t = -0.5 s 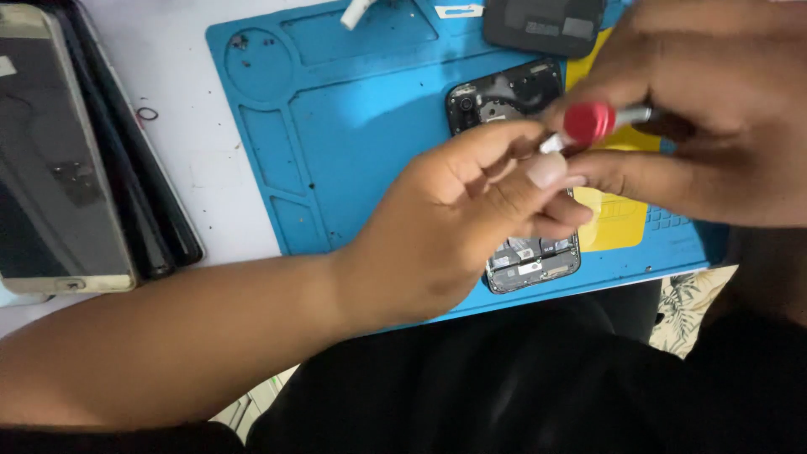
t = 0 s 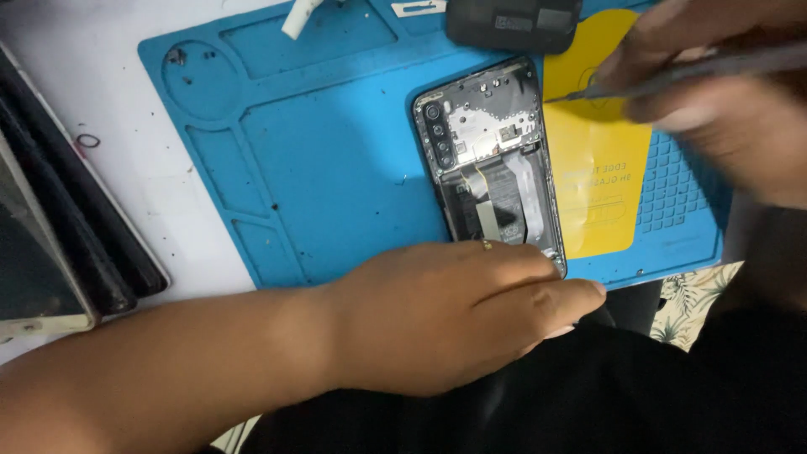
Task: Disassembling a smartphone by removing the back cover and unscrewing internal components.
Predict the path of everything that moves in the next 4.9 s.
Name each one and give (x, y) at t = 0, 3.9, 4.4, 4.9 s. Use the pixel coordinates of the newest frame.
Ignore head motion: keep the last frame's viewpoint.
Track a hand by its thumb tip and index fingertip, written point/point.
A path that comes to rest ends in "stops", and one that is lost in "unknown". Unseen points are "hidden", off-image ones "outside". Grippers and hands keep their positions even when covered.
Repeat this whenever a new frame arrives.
red-capped precision screwdriver: (700, 72) hidden (636, 160) (658, 144)
opened black smartphone: (490, 174) (488, 183) (513, 198) (513, 198)
small silver metal piece: hidden hidden (529, 226) (528, 206)
left hand: (557, 321)/(568, 309) (529, 359)/(567, 333) (532, 253)/(538, 208) (527, 230)/(538, 189)

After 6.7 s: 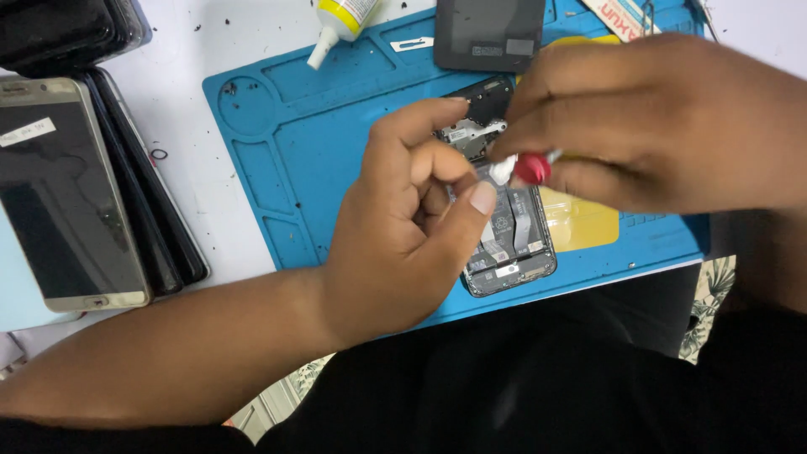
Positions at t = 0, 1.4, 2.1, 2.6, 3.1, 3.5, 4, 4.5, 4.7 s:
red-capped precision screwdriver: (542, 164) (543, 130) (571, 93) (549, 139) (657, 81) (615, 75) (610, 80) (578, 116) (577, 140)
small silver metal piece: (502, 170) (507, 139) (515, 108) (497, 154) hidden hidden hidden hidden hidden
left hand: (483, 194)/(457, 110) (479, 194)/(476, 136) (479, 195)/(477, 139) (479, 191)/(476, 142) (480, 177)/(477, 165) (471, 173)/(473, 152) stops
right hand: (537, 169)/(506, 143) (533, 144)/(516, 125) (552, 139)/(520, 96) (536, 173)/(506, 133) (684, 96)/(680, 102) (568, 133)/(567, 72) (562, 129)/(609, 31) (566, 156)/(557, 95) (589, 232)/(535, 156)

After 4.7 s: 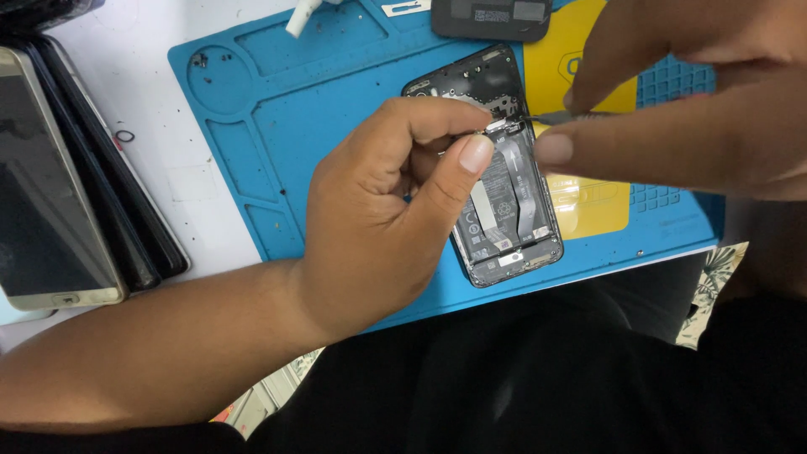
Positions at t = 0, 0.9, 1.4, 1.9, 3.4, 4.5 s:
red-capped precision screwdriver: (593, 115) (548, 117) (619, 86) (612, 123) (561, 133) (593, 75)
left hand: (474, 148)/(481, 126) (474, 146)/(480, 124) (464, 139)/(471, 114) (459, 135)/(466, 107) (448, 121)/(459, 92) (452, 122)/(464, 73)
right hand: (601, 216)/(546, 133) (577, 149)/(564, 141) (562, 140)/(522, 118) (558, 148)/(516, 87) (545, 207)/(523, 159) (551, 147)/(548, 21)

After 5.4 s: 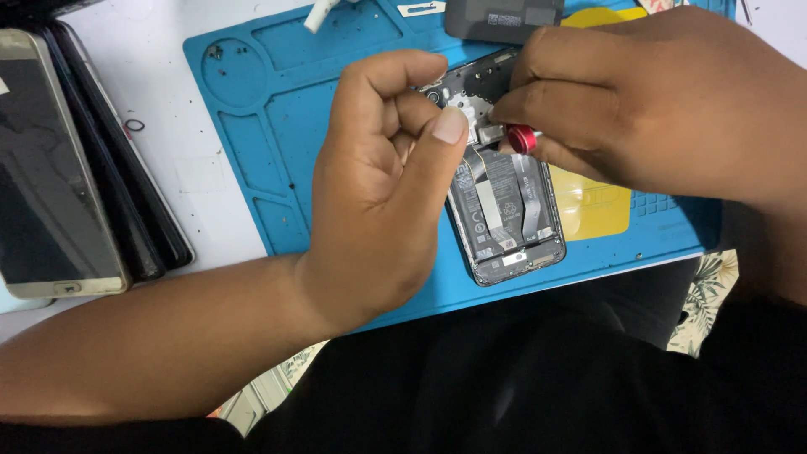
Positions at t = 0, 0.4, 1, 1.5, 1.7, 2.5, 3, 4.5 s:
red-capped precision screwdriver: (527, 137) (579, 89) (566, 106) (577, 87) (588, 86) (637, 37) (512, 83) hidden
small silver metal piece: (492, 132) (532, 96) (528, 115) (536, 93) (536, 97) hidden hidden hidden
left hand: (451, 118)/(441, 67) (451, 120)/(443, 73) (452, 120)/(449, 72) (454, 123)/(451, 78) (464, 131)/(464, 81) (550, 282)/(542, 272) (547, 266)/(547, 261) (547, 266)/(566, 246)
right hand: (530, 142)/(512, 106) (550, 129)/(543, 80) (547, 118)/(551, 85) (558, 124)/(556, 73) (557, 123)/(554, 80) (571, 63)/(552, 46) (460, 132)/outside (481, 130)/(426, 83)

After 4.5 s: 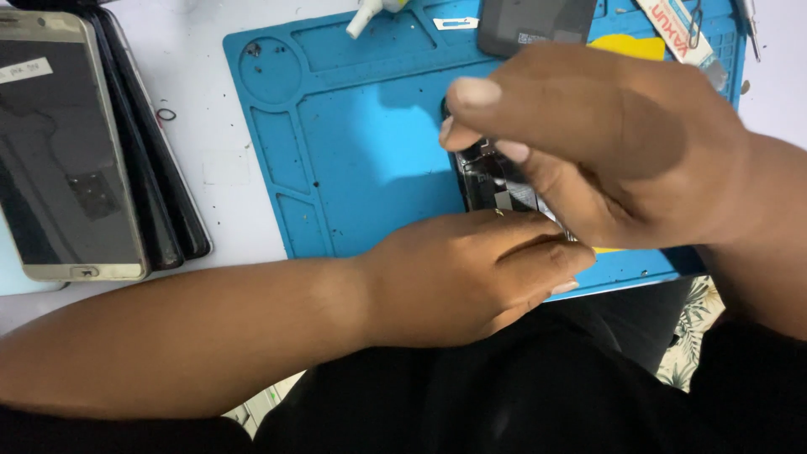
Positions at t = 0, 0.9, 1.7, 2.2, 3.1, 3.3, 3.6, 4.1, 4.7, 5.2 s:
red-capped precision screwdriver: hidden (484, 141) (561, 95) (563, 92) (527, 112) (519, 117) (525, 116) (536, 114) (549, 112) (545, 139)
right hand: (516, 142)/(473, 96) (491, 185)/(467, 161) (504, 126)/(488, 130) (542, 119)/(584, 7) (501, 131)/(516, 126) (523, 130)/(498, 82) (525, 126)/(492, 104) (524, 145)/(502, 123) (537, 133)/(547, 68) (527, 159)/(520, 147)

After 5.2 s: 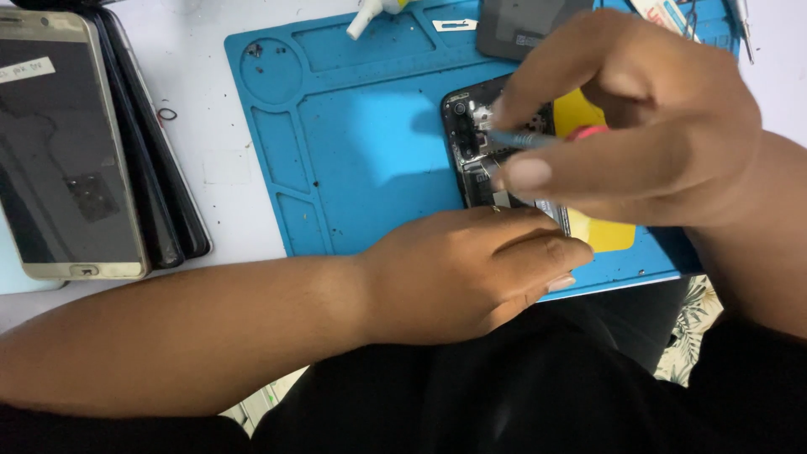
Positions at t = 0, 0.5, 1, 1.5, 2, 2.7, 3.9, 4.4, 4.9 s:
red-capped precision screwdriver: (542, 140) (702, 14) (637, 84) (578, 146) (665, 48) (468, 129) (478, 146) (496, 137) (494, 121)
small silver metal piece: hidden hidden (517, 149) (525, 142) (623, 70) (436, 130) (440, 140) (465, 137) (464, 126)
left hand: (558, 275)/(576, 261) (555, 245)/(583, 220) (521, 165)/(541, 126) (520, 156)/(530, 90) (551, 301)/(578, 288) (527, 313)/(521, 317) (535, 317)/(535, 317) (529, 299)/(525, 318) (526, 292)/(521, 318)
right hand: (525, 159)/(518, 148) (701, 28)/(635, 48) (785, 76)/(712, 31) (547, 135)/(526, 118) (642, 90)/(641, 55) (456, 130)/(441, 110) (474, 134)/(449, 126) (508, 139)/(471, 110) (487, 139)/(478, 103)

